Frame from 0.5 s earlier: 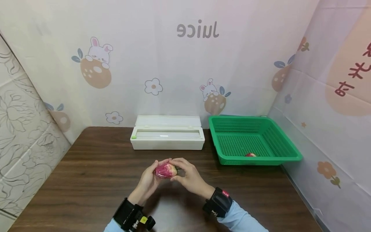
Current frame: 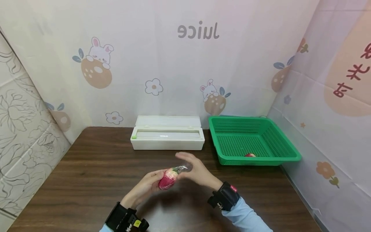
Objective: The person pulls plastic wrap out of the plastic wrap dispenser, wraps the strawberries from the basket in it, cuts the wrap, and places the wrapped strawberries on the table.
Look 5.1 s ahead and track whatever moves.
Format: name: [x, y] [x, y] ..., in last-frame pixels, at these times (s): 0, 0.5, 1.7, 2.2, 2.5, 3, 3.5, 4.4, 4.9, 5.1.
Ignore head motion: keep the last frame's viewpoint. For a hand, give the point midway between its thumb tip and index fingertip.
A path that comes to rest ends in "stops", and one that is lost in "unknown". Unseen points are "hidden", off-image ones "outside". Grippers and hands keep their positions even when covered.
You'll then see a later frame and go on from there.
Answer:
plastic-wrapped red strawberry: [169, 179] [176, 185] [177, 180] [181, 175] [181, 173] [183, 172] stops
left hand: [173, 173] [180, 180] [179, 176] [181, 174] [180, 174] [182, 176] [182, 178] [181, 180] stops
right hand: [181, 165] [187, 160] [183, 162] [184, 159] [184, 157] [188, 157] [187, 159] stops

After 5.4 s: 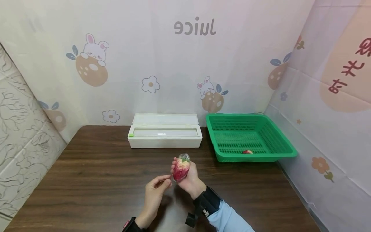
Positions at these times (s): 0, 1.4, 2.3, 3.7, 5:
plastic-wrapped red strawberry: [181, 168] [174, 170] [113, 143] [102, 145] hidden
left hand: [175, 179] [180, 173] [116, 145] [105, 148] [130, 131]
right hand: [185, 159] [179, 160] [189, 169] [196, 176] [199, 149]

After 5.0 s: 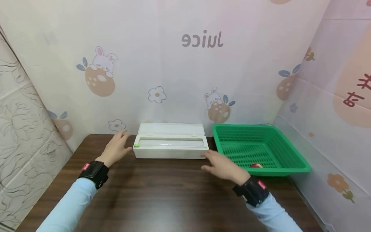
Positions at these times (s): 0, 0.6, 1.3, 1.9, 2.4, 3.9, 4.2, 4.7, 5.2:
sheet of clear plastic wrap: hidden hidden [170, 145] [170, 145] [171, 144] [171, 143] [171, 142] [171, 140] [171, 138]
left hand: [136, 142] [150, 147] [149, 148] [149, 147] [149, 146] [150, 142] [150, 141] [149, 138] [148, 134]
right hand: [206, 162] [202, 147] [204, 150] [203, 149] [204, 146] [205, 144] [204, 144] [204, 139] [206, 134]

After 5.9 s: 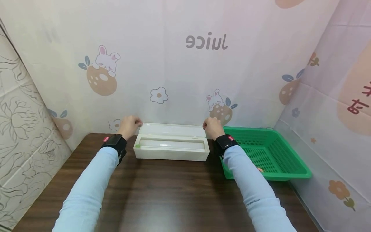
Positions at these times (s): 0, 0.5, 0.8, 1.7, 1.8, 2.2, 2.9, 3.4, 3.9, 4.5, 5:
sheet of clear plastic wrap: [173, 133] [173, 129] [173, 126] [174, 120] [174, 120] [175, 124] [178, 137] [173, 158] [170, 176] [170, 187] [169, 185]
left hand: [147, 124] [145, 114] [144, 107] [143, 96] [143, 96] [145, 102] [147, 125] [130, 171] [128, 203] [132, 225] [133, 220]
right hand: [211, 126] [213, 118] [214, 112] [220, 102] [221, 102] [226, 106] [233, 130] [229, 170] [224, 201] [215, 220] [210, 221]

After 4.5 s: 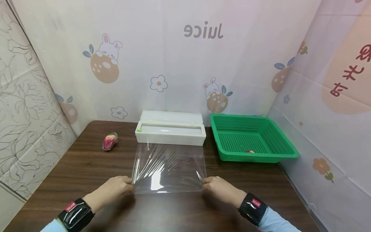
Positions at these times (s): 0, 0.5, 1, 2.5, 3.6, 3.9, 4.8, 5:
left hand: [136, 195] [137, 192] [137, 196] [138, 195] [161, 184] stops
right hand: [210, 192] [205, 194] [207, 195] [209, 199] [253, 146] [256, 151] stops

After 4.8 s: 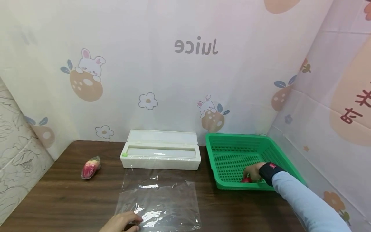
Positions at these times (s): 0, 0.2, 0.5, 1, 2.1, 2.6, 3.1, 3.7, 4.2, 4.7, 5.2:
red strawberry: [248, 180] [246, 178] [242, 168] [213, 163] [165, 215] [161, 203] [159, 201] [159, 204] [159, 205] stops
left hand: [145, 226] [146, 226] [148, 226] [153, 221] [170, 214] [166, 203] [164, 201] [164, 205] [163, 206] [163, 207] [157, 231]
right hand: [255, 181] [255, 180] [249, 171] [220, 166] [172, 216] [170, 205] [168, 202] [167, 205] [167, 205] [166, 208] [166, 208]

